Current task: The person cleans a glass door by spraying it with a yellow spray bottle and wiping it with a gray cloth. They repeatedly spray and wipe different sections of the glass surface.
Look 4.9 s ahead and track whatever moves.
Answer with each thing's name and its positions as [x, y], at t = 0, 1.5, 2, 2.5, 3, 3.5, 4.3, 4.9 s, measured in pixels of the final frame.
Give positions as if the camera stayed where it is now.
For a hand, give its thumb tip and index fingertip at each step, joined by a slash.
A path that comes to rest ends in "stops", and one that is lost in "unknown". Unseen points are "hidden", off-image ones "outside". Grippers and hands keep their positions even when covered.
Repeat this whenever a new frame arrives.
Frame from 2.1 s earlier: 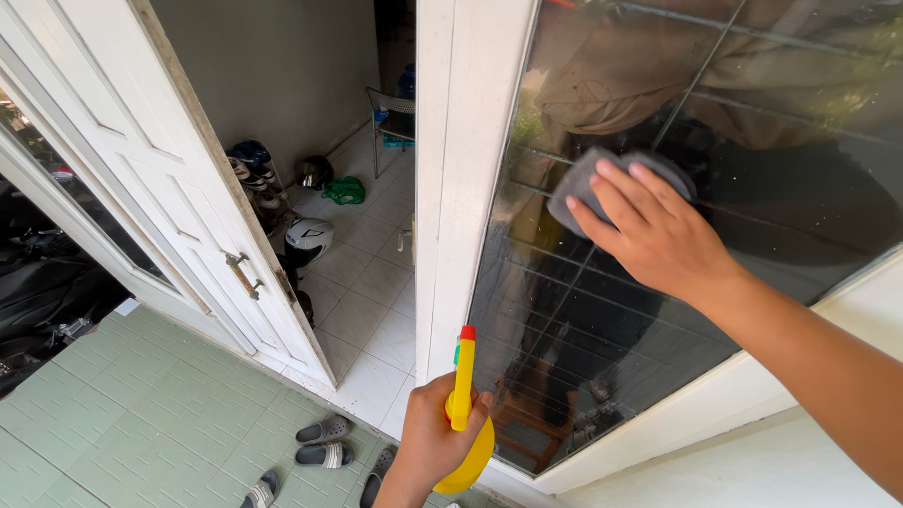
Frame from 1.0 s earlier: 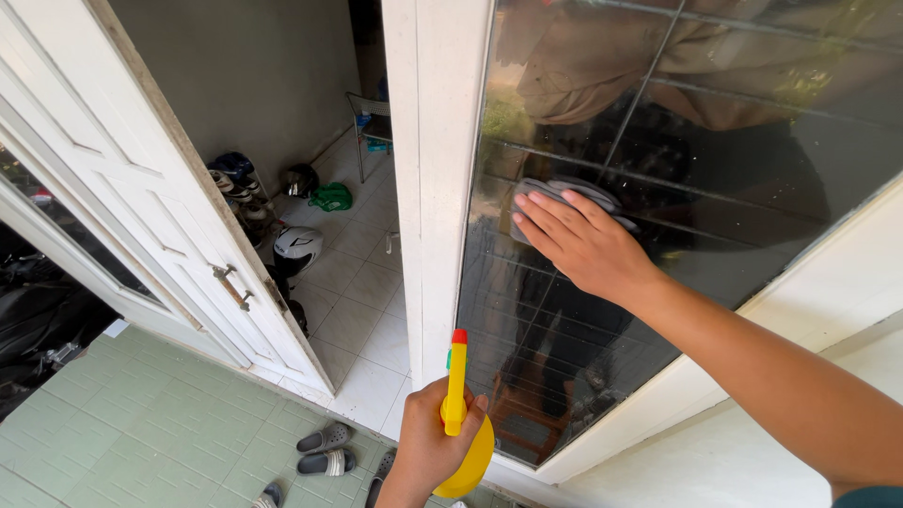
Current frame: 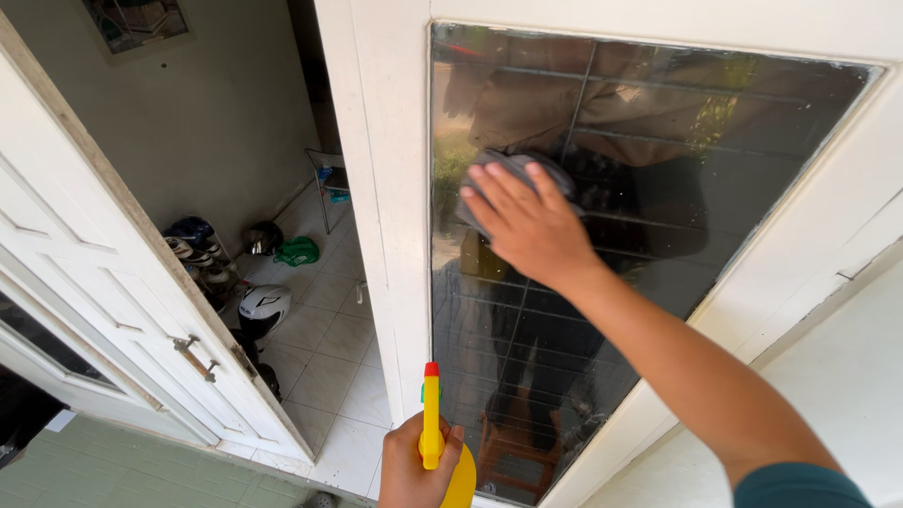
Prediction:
yellow spray bottle: [442, 454] [500, 456] [515, 456] [515, 459] [511, 460] stops
gray cloth: [514, 190] [632, 253] [635, 216] [673, 240] [649, 257] [654, 245] [700, 239] [677, 241]
left hand: [459, 433]/[443, 443] [519, 439]/[502, 447] [536, 438]/[516, 445] [537, 445]/[517, 450] [532, 442]/[515, 449] [531, 446]/[514, 454] stops
right hand: [497, 230]/[469, 193] [591, 279]/[582, 245] [592, 257]/[592, 212] [627, 267]/[632, 224] [610, 287]/[604, 246] [617, 266]/[615, 229] [642, 254]/[672, 209] [616, 263]/[629, 229]

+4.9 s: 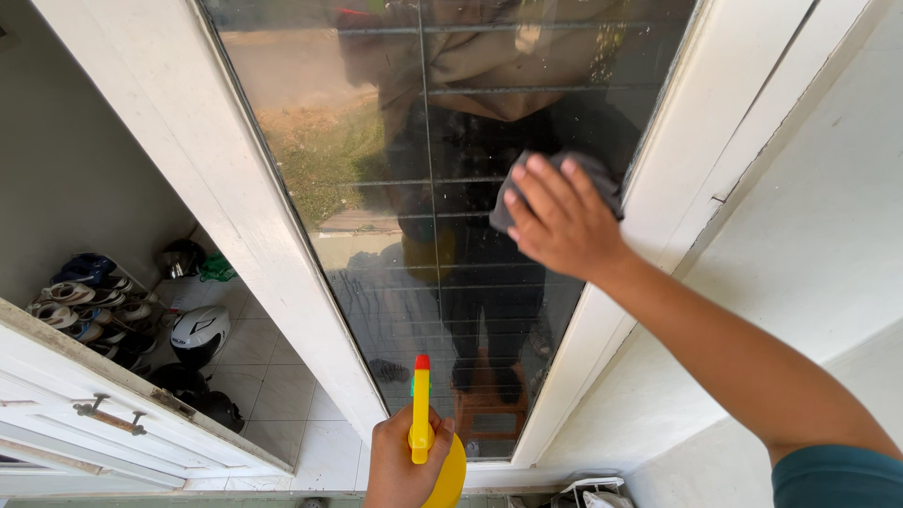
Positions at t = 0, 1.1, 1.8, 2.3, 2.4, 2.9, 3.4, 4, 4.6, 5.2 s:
yellow spray bottle: [432, 446] [430, 446] [415, 443] [385, 447] [376, 444] [379, 432] [440, 419] [500, 414] [533, 416] [473, 427]
gray cloth: [555, 195] [485, 195] [466, 204] [479, 138] [480, 141] [481, 150] [483, 148] [536, 150] [584, 145] [557, 233]
left hand: [451, 427]/[435, 437] [449, 428]/[433, 432] [433, 420]/[419, 433] [392, 425]/[346, 366] [382, 421]/[343, 363] [383, 411]/[351, 354] [450, 397]/[428, 340] [515, 392]/[501, 336] [553, 399]/[542, 341] [485, 404]/[468, 343]
right hand: [504, 227]/[504, 190] [448, 224]/[436, 196] [438, 226]/[419, 209] [437, 163]/[431, 139] [438, 171]/[430, 144] [444, 180]/[432, 152] [443, 176]/[435, 153] [493, 178]/[487, 156] [536, 168]/[531, 142] [519, 251]/[521, 217]

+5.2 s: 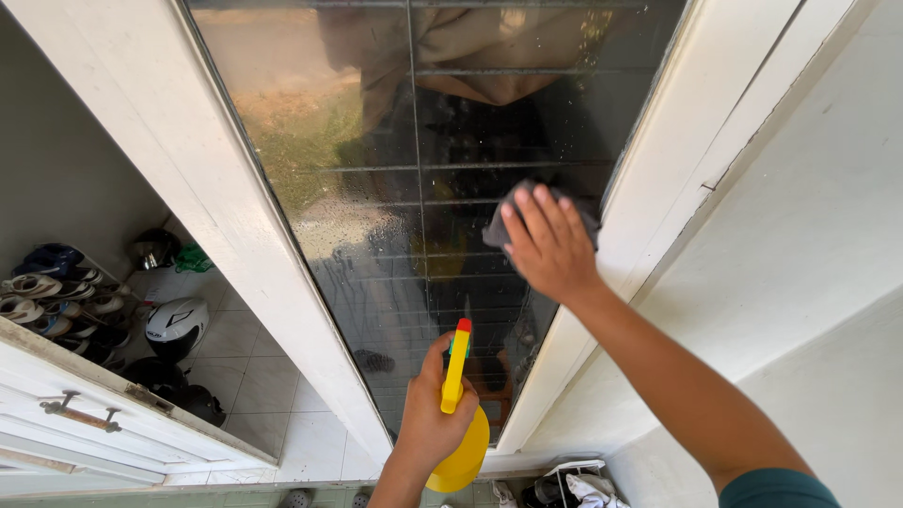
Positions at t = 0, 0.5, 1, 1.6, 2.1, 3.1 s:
yellow spray bottle: [457, 416] [456, 421] [446, 423] [405, 430] [399, 432] [380, 445]
gray cloth: [540, 222] [529, 241] [454, 223] [436, 201] [466, 158] [389, 198]
left hand: [469, 393]/[452, 333] [468, 397]/[454, 338] [458, 400]/[441, 342] [415, 406]/[391, 347] [411, 410]/[385, 351] [392, 419]/[370, 361]
right hand: [502, 240]/[504, 205] [497, 264]/[491, 232] [426, 248]/[404, 213] [403, 234]/[387, 190] [431, 188]/[428, 154] [371, 227]/[337, 201]

